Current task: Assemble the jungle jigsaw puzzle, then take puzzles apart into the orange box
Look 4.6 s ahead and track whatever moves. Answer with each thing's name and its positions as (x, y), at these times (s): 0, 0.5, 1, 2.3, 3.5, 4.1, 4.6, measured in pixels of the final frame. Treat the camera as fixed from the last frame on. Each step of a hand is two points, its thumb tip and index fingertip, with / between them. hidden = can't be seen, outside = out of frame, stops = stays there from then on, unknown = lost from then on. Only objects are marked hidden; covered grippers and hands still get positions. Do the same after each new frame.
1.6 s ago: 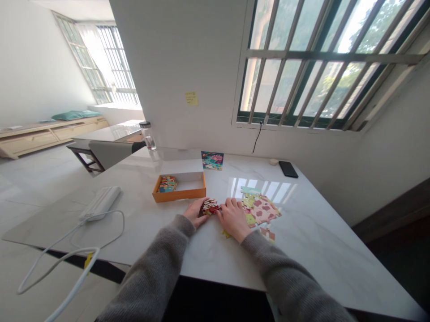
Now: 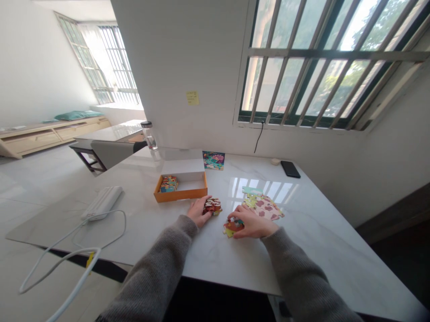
orange and yellow puzzle piece: (232, 227) (230, 225) (227, 211) (219, 212) hidden hidden hidden
teal and orange puzzle piece: hidden hidden hidden hidden (235, 206) (219, 209) hidden
right hand: (235, 235)/(228, 220) (229, 224)/(225, 216) (229, 203)/(230, 203) (226, 207)/(222, 207) (234, 211)/(238, 205) (222, 211)/(226, 212) (234, 202)/(234, 205)

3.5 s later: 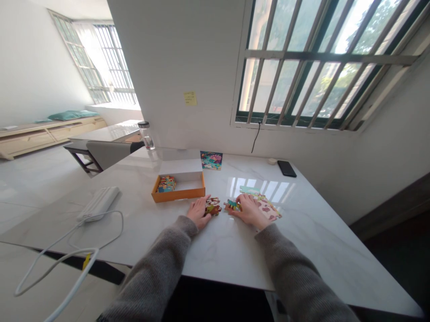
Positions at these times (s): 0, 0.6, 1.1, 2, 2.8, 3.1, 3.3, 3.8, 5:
teal and orange puzzle piece: (232, 206) (216, 209) hidden hidden hidden hidden hidden hidden hidden
pale green puzzle section: (249, 191) (249, 191) (249, 191) (238, 183) (232, 214) (227, 217) (225, 218) (225, 222) (219, 216)
left hand: (208, 214)/(210, 196) (208, 215)/(210, 195) (209, 216)/(212, 197) (212, 218)/(216, 199) (213, 216)/(215, 198) (212, 215)/(214, 198) (215, 217)/(214, 197) stops
right hand: (231, 211)/(235, 205) (219, 211)/(223, 211) (231, 202)/(231, 204) (240, 181)/(239, 181) (239, 210)/(237, 207) (236, 211)/(237, 209) (234, 209)/(234, 206) (237, 215)/(231, 212) (240, 203)/(238, 201)

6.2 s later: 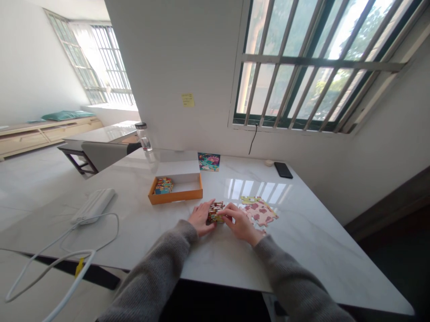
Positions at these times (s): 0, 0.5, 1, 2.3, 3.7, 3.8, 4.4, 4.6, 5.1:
yellow-green puzzle piece: hidden (242, 216) (222, 216) hidden hidden hidden hidden hidden hidden
yellow-green puzzle piece: (245, 199) (245, 199) (245, 199) (245, 199) (245, 199) (245, 199) (245, 202) (244, 200) (251, 191)
left hand: (214, 224)/(215, 200) (215, 223)/(215, 201) (216, 222)/(216, 201) (214, 223)/(216, 203) (221, 218)/(221, 196) stops
right hand: (222, 217)/(216, 215) (244, 224)/(245, 215) (228, 215)/(228, 216) (228, 220)/(222, 204) (236, 218)/(234, 215) (232, 217)/(230, 214) (252, 201)/(246, 199) (248, 203)/(243, 197) (256, 189)/(255, 190)

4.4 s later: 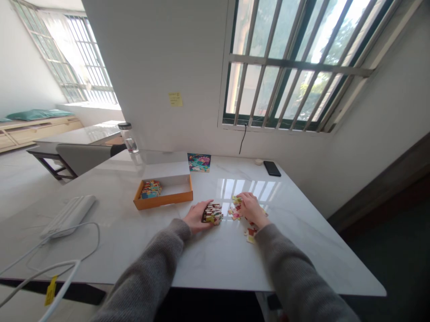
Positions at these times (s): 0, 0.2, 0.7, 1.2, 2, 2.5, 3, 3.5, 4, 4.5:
yellow-green puzzle piece: (236, 201) (235, 200) (242, 191) (215, 211) hidden hidden hidden hidden hidden hidden
olive and pink puzzle piece: hidden hidden hidden hidden hidden (243, 202) (244, 196) (222, 213) hidden hidden
right hand: (243, 200)/(237, 198) (239, 203)/(234, 197) (246, 189)/(245, 190) (223, 212)/(225, 214) (250, 196)/(246, 195) (243, 200)/(241, 202) (247, 191)/(246, 194) (225, 206)/(223, 204) (225, 208)/(220, 204) (244, 203)/(236, 199)

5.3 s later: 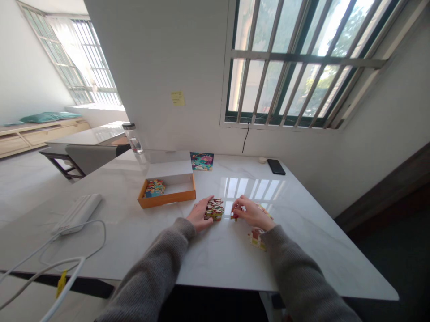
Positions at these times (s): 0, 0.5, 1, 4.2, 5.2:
pink spotted puzzle piece: (236, 213) (223, 216) hidden hidden hidden
right hand: (235, 211)/(234, 211) (225, 217)/(226, 216) (220, 214)/(218, 198) (233, 215)/(231, 217) (254, 210)/(257, 201)

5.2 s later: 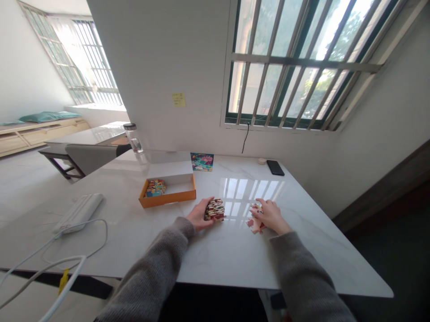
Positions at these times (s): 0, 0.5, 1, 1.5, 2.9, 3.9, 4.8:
pink spotted puzzle piece: (256, 208) (237, 212) (220, 218) hidden hidden hidden hidden
pink spotted puzzle piece: hidden hidden hidden (254, 225) (253, 212) (224, 215) (222, 215)
right hand: (253, 210)/(256, 201) (239, 205)/(239, 206) (222, 216)/(221, 217) (251, 206)/(246, 205) (249, 207)/(249, 207) (228, 210)/(230, 216) (224, 218)/(229, 217)

